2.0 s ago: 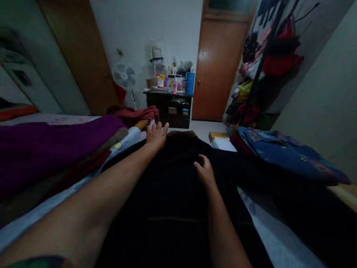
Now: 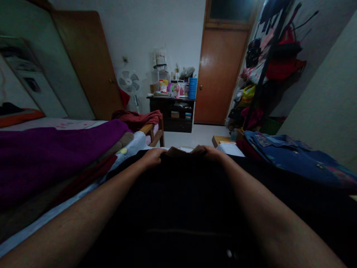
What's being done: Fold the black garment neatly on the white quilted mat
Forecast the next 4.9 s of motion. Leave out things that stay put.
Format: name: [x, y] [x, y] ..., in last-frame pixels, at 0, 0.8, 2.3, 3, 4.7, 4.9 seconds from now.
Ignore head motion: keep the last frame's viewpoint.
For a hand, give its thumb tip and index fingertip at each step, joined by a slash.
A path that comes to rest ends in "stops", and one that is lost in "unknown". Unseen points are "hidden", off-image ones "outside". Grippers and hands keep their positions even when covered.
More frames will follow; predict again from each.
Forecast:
left hand: [160, 160]/[170, 155] [184, 162]/[184, 154] [184, 169]/[180, 161] unknown
right hand: [203, 159]/[197, 152] [191, 155]/[193, 147] [187, 175]/[192, 165] [182, 193]/[185, 181] [186, 190]/[194, 178] [195, 190]/[199, 179]

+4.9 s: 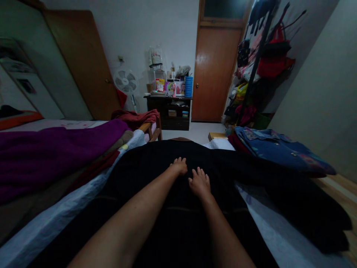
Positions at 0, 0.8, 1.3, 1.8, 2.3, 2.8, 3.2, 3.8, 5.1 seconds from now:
left hand: [189, 168]/[187, 160] [201, 220]/[197, 198] [200, 221]/[198, 200] [199, 222]/[198, 201] [199, 222]/[198, 202] [195, 251]/[196, 222] outside/[181, 246] outside/[157, 257] outside/[154, 263]
right hand: [190, 178]/[193, 170] [202, 175]/[203, 169] [229, 160]/[236, 153] [235, 150]/[233, 150] [194, 167]/[202, 161] [196, 187]/[201, 176] [191, 226]/[195, 204] [195, 263]/[194, 233] [197, 263]/[196, 235]

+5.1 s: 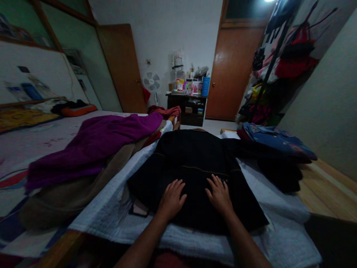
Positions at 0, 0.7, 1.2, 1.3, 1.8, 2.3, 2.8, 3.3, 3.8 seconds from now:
left hand: [184, 195]/[185, 184] [189, 210]/[193, 196] [190, 208]/[189, 205] [190, 207]/[189, 205] [184, 232]/[191, 208] [185, 210]/[190, 204] [176, 212]/[182, 211] [181, 228]/[186, 221] [182, 223]/[189, 217]
right hand: [208, 189]/[207, 179] [208, 189]/[207, 180] [199, 204]/[196, 192] [197, 207]/[194, 198] [199, 203]/[196, 202] [194, 210]/[194, 206] [194, 209]/[193, 211] [196, 208]/[194, 212] [196, 210]/[195, 213]

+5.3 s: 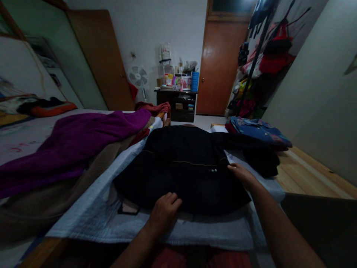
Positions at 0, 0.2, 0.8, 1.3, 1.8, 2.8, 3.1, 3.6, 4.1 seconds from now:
black jacket: [183, 162] [184, 161] [186, 162] [187, 162] [187, 161] [191, 154] [194, 161] stops
left hand: [175, 208]/[180, 206] [174, 205]/[181, 200] [181, 208]/[187, 206] [178, 212]/[187, 204] [174, 203]/[186, 193] [179, 178]/[189, 173] [193, 204]/[196, 201] [187, 199]/[192, 196] [185, 225]/[191, 206]

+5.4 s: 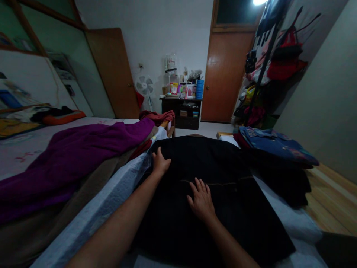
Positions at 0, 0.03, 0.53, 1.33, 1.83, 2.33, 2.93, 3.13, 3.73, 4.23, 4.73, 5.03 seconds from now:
left hand: [169, 159]/[161, 148] [168, 158]/[162, 146] [163, 141]/[168, 140] [146, 126]/[153, 121] [156, 146]/[162, 145] [157, 156]/[157, 160] [166, 164]/[169, 155] [169, 163]/[166, 152] [171, 157]/[166, 152] [184, 151]/[180, 146] [179, 147]/[173, 143] [180, 148]/[181, 145]

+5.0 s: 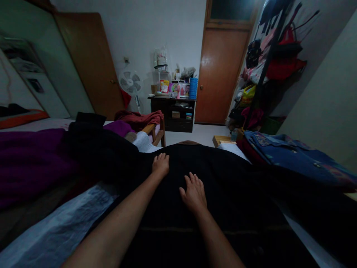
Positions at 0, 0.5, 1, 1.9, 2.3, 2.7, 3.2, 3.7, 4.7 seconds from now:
left hand: [168, 162]/[169, 157] [188, 170]/[184, 161] unknown
right hand: [182, 189]/[185, 177] [197, 183]/[198, 174] [198, 184]/[201, 174] [213, 176]/[219, 169] [199, 181]/[203, 172] [199, 181]/[203, 172] [190, 185]/[191, 174] [189, 184]/[191, 174] [192, 182]/[198, 173]

